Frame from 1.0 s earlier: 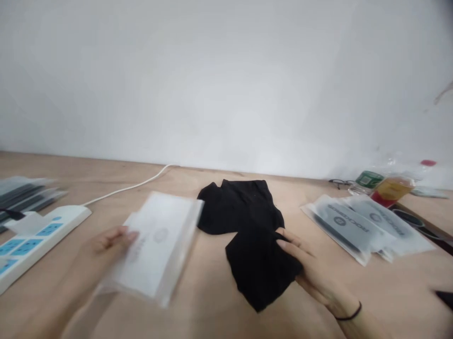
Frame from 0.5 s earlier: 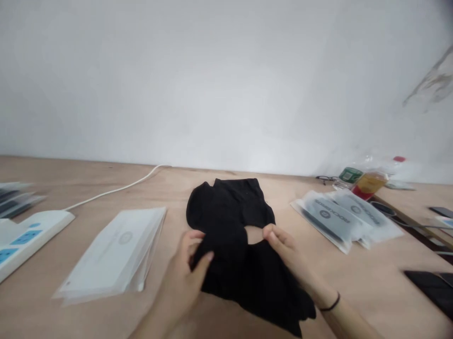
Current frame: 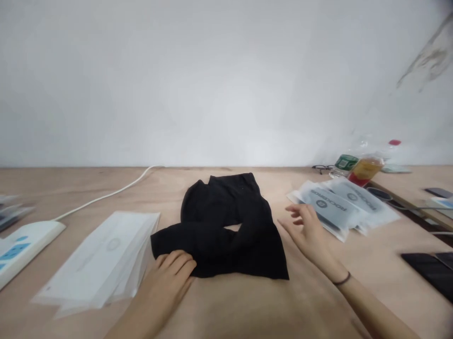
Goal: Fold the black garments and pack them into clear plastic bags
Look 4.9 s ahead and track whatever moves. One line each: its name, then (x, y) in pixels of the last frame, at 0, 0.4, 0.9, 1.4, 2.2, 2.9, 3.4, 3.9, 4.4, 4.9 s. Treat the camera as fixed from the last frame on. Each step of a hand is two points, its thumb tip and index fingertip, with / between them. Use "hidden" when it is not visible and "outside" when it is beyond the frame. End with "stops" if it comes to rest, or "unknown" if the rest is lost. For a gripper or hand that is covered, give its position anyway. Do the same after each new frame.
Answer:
black balaclava: (223, 250) (226, 266) (235, 162) (217, 196) stops
black balaclava: (326, 209) (326, 209) (326, 209) (304, 238) (247, 292) (222, 290) (228, 256) (240, 259) (223, 273) (227, 261)
clear plastic zip bag: (323, 207) (323, 207) (323, 207) (305, 240) (247, 292) (229, 287) (224, 259) (102, 254) stops
left hand: (193, 272)/(198, 268) (183, 270)/(180, 262) (179, 169)/(181, 167) (180, 221)/(190, 215) (229, 250)/(226, 263) (208, 229)/(212, 240) (194, 254)/(192, 245) unknown
right hand: (278, 225)/(280, 217) (305, 244)/(298, 245) (295, 158)/(292, 157) (297, 237)/(292, 218) (228, 241)/(228, 247) (237, 258)/(227, 266) (238, 246)/(233, 239) (250, 232)/(241, 228) (289, 290)/(276, 257) (297, 288)/(291, 288)

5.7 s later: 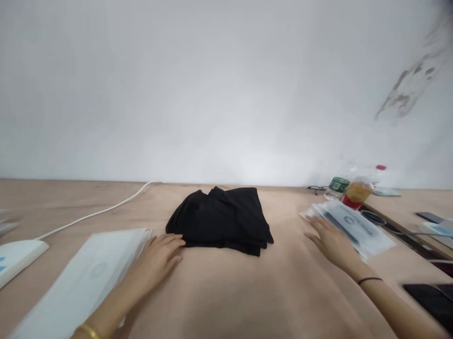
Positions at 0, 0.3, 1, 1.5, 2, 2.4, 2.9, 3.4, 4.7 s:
black balaclava: (352, 224) (351, 249) (283, 335) (193, 328) (199, 328) (242, 270) (229, 303) (230, 283) (234, 198)
clear plastic zip bag: (352, 225) (353, 250) (283, 329) (191, 324) (187, 332) (92, 279) (105, 283) stops
left hand: (179, 251)/(187, 243) (193, 281)/(199, 274) (236, 304)/(236, 292) (182, 265)/(178, 285) (191, 265)/(182, 241) (90, 260)/(80, 270) (169, 271)/(173, 266) (187, 304)/(196, 300) (182, 157)/(180, 160)
right hand: (305, 232)/(304, 220) (312, 258)/(307, 239) (272, 288)/(286, 293) (250, 297)/(261, 322) (220, 304)/(222, 321) (259, 251)/(249, 240) (264, 258)/(261, 272) (285, 266)/(281, 255) (302, 166)/(306, 168)

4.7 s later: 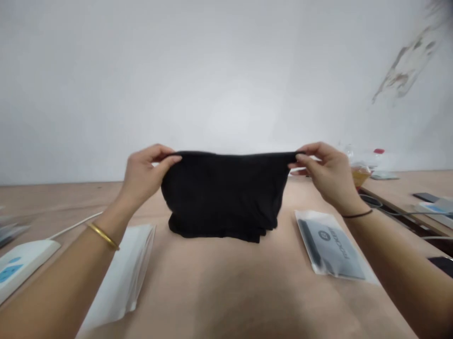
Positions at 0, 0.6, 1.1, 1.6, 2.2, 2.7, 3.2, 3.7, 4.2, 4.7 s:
black balaclava: (226, 188) (219, 210) stops
black balaclava: (328, 245) (306, 279) (251, 317) (206, 301) (233, 256) (244, 290) (222, 287) (225, 267) (220, 182) (225, 189)
clear plastic zip bag: (330, 244) (307, 281) (254, 314) (214, 302) (156, 259) (93, 262) stops
left hand: (175, 153)/(175, 156) (208, 289)/(212, 277) (231, 273)/(230, 286) (182, 246)/(184, 257) (149, 266)/(150, 265) (212, 282)/(216, 284) unknown
right hand: (294, 155)/(298, 156) (299, 246)/(305, 235) (237, 277)/(247, 277) (258, 263)/(250, 268) (245, 239)/(240, 225) (252, 237)/(240, 252) (284, 264)/(279, 264) (290, 244)/(284, 244) (274, 189)/(271, 187) (252, 208)/(250, 198)

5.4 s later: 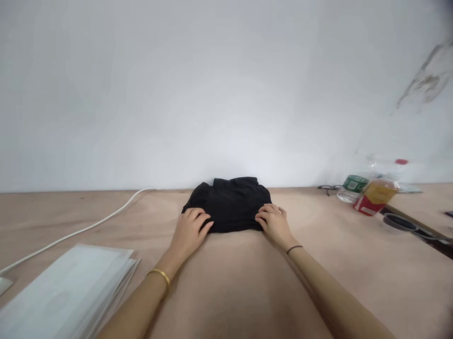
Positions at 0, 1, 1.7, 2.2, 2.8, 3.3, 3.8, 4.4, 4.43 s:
black balaclava: (228, 204) (237, 331) (233, 325) (232, 338) outside outside (221, 333) stops
right hand: (259, 215)/(256, 218) outside/(268, 312) (278, 251)/(272, 255) (268, 267)/(265, 262) (302, 295)/(288, 297) outside/(268, 309) outside/(191, 299) outside/(196, 297) outside/(196, 297)

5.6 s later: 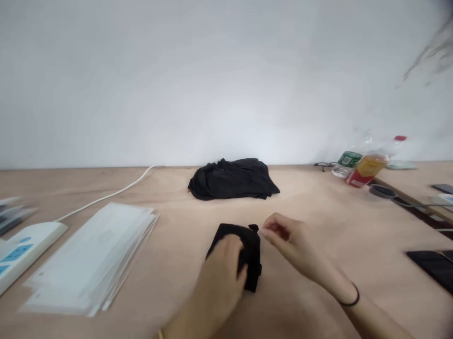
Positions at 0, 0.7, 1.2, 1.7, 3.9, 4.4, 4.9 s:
black balaclava: (237, 254) (259, 253) (272, 229) (250, 255) (217, 254) (220, 256) (228, 256)
clear plastic zip bag: (98, 246) (99, 249) (198, 244) (213, 245) (209, 256) (214, 261) (225, 258)
left hand: (238, 265)/(241, 247) (133, 241)/(128, 239) (213, 244)/(215, 248) (230, 242)/(229, 247) (220, 294)/(233, 312) unknown
right hand: (259, 233)/(260, 237) (263, 240)/(263, 234) (276, 225)/(268, 217) (254, 306)/(234, 256) (238, 298)/(239, 303) (246, 299)/(239, 300) (264, 253)/(258, 250)

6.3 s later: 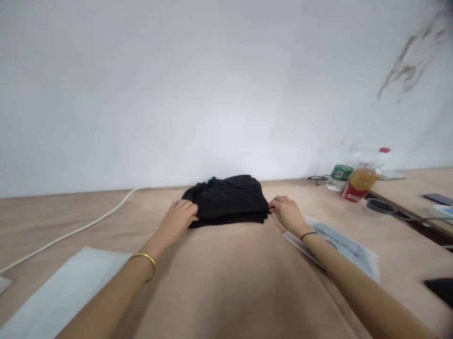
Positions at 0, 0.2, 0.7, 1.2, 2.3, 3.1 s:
black balaclava: (228, 199) (225, 200) (232, 334) (225, 297) (210, 330) (228, 304)
left hand: (196, 212)/(195, 217) (176, 220)/(183, 221) (176, 316)/(186, 287) (199, 242)/(202, 240) (173, 292)/(170, 278) (220, 282)/(221, 267)
right hand: (270, 207)/(266, 208) (283, 213)/(278, 216) (272, 263)/(260, 254) (261, 233)/(259, 232) (269, 322)/(257, 279) (232, 289)/(229, 246)

